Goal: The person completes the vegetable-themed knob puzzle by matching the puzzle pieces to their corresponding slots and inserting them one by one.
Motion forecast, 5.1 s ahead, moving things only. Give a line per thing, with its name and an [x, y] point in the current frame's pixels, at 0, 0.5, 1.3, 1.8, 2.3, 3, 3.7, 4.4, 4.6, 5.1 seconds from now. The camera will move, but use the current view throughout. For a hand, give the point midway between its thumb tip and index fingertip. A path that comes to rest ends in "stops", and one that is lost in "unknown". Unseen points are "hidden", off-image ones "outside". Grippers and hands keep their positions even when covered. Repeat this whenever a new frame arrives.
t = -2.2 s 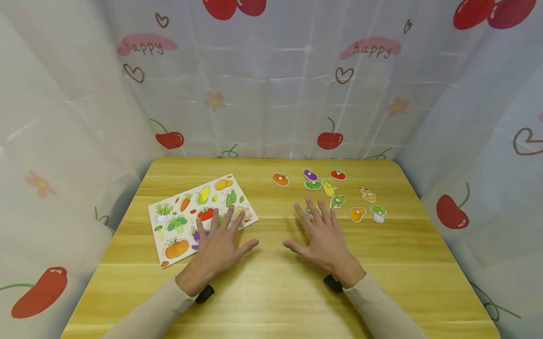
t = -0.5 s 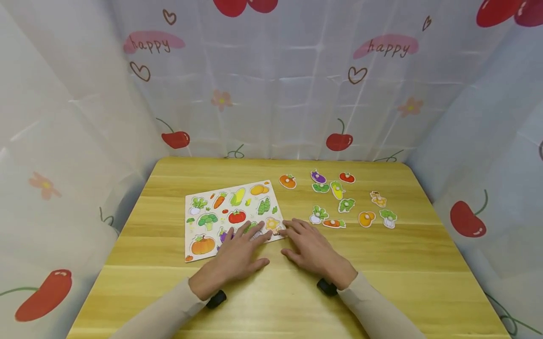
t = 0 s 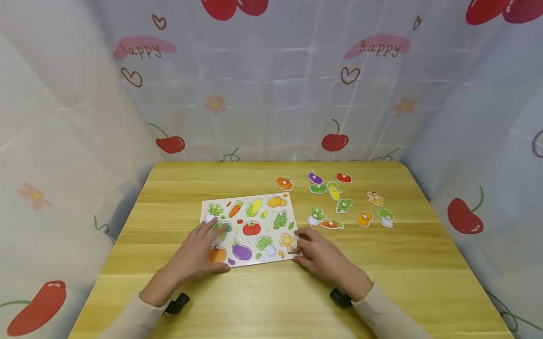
vegetable puzzle board: [249, 229] [260, 230] stops
white radish puzzle piece: [316, 217] [316, 217] [316, 218] [316, 217] [307, 210] [263, 205] [228, 210] stops
right hand: [297, 258] [308, 264] [317, 216] [317, 217] [310, 210] [265, 205] [231, 208] [226, 210] stops

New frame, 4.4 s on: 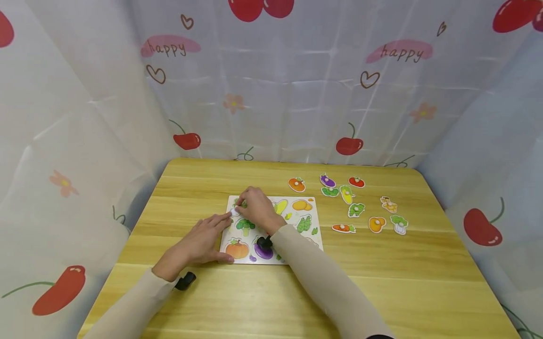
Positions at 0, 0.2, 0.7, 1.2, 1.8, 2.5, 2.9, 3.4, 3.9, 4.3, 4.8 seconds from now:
right hand: [239, 208] [238, 208] [238, 209] [239, 207] [253, 207] [283, 203] [304, 204] [332, 213] [346, 225] stops

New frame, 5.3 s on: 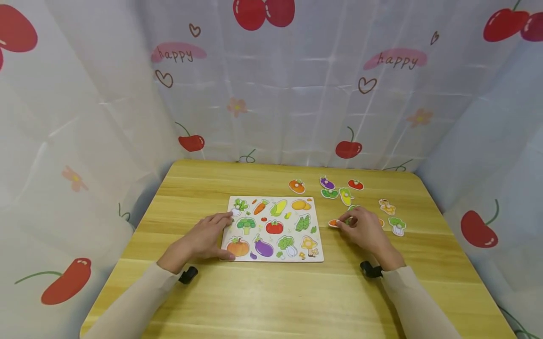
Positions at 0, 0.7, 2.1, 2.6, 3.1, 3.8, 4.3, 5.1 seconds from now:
orange carrot puzzle piece: [339, 224] [324, 216] [275, 203] [263, 206] stops
right hand: [341, 224] [325, 215] [276, 205] [265, 206] [261, 208] [261, 209] [262, 209] [277, 205]

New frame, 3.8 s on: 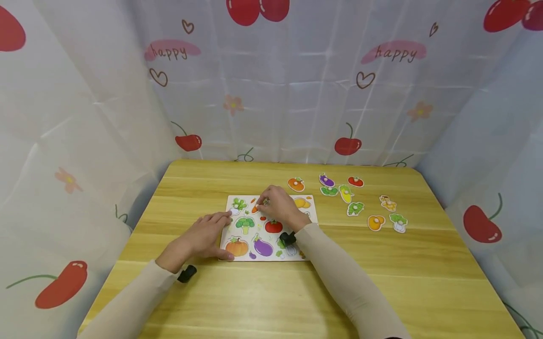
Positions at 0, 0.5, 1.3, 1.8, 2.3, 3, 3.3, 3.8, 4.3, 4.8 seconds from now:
yellow corn puzzle piece: [346, 193] [346, 193] [346, 193] [346, 193] [346, 193] [346, 193] [345, 194] [344, 191] [335, 191] [320, 194]
right hand: [260, 208] [261, 208] [276, 204] [293, 203] [320, 195] [344, 192] [347, 193] [349, 190] [340, 190] [323, 193]

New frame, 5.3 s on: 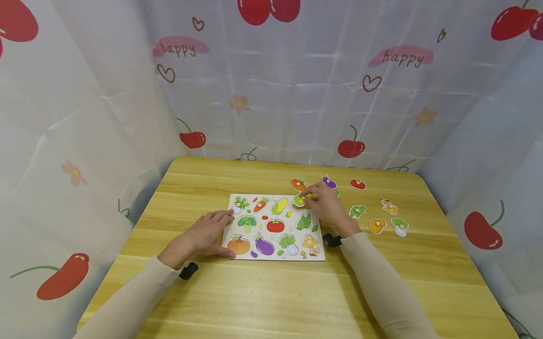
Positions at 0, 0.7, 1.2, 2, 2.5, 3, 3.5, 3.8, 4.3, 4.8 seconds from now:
yellow corn puzzle piece: [303, 200] [282, 207] stops
right hand: [304, 199] [285, 205] [280, 206] [281, 207] [290, 207] [316, 213] [353, 217] [375, 222] [377, 226] [373, 223]

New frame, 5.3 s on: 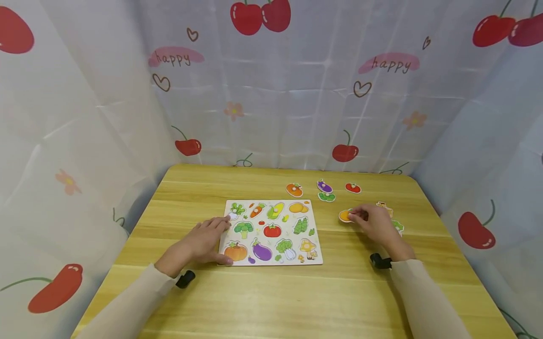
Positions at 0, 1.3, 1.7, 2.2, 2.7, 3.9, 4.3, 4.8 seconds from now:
yellow-orange potato puzzle piece: [347, 216] [301, 205] stops
right hand: [351, 216] [305, 205] [301, 207] [299, 207] [298, 206] [299, 207] [301, 207] [315, 203]

